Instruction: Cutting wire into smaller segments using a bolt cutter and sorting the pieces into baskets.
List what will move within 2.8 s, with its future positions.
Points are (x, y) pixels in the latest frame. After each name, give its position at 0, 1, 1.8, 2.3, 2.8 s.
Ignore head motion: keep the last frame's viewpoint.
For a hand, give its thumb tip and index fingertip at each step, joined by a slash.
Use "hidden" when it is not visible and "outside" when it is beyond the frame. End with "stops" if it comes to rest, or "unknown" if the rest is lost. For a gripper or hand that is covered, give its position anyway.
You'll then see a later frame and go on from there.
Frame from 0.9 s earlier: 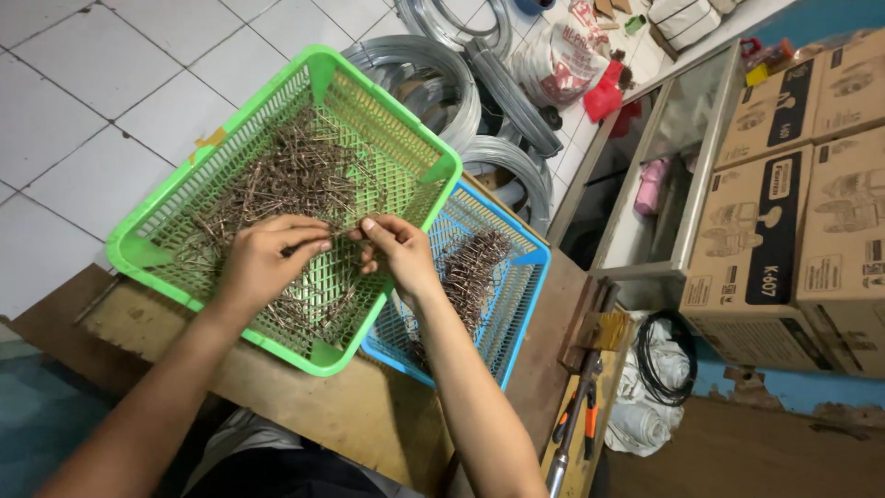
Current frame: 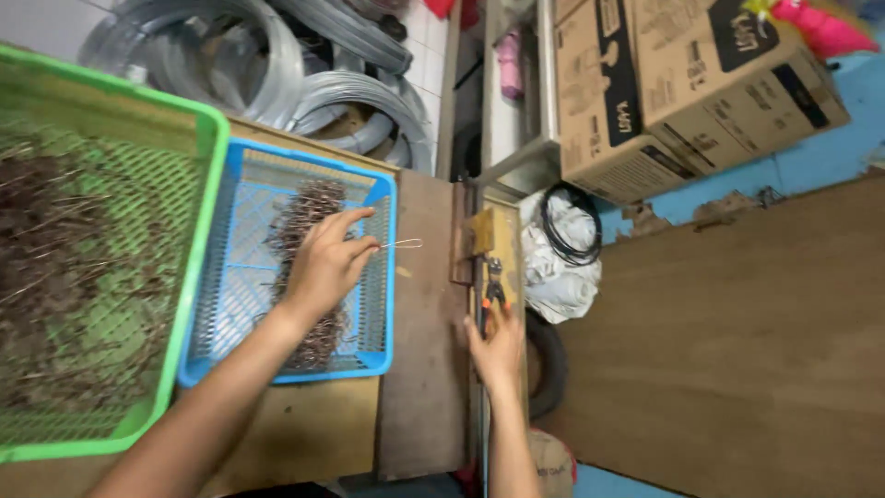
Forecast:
bent copper wire piece: (400, 245) (451, 245) (468, 245) stops
long metal lever handle of the bending tool: (481, 353) (509, 362) (496, 361) stops
left hand: (374, 249)/(377, 246) (439, 243)/(436, 241) (468, 247)/(465, 243) (472, 248)/(469, 247) (473, 248)/(469, 249)
right hand: (468, 320)/(487, 310) (505, 355)/(512, 358) (490, 358)/(498, 357) (489, 351)/(483, 357) (502, 305)/(456, 346)

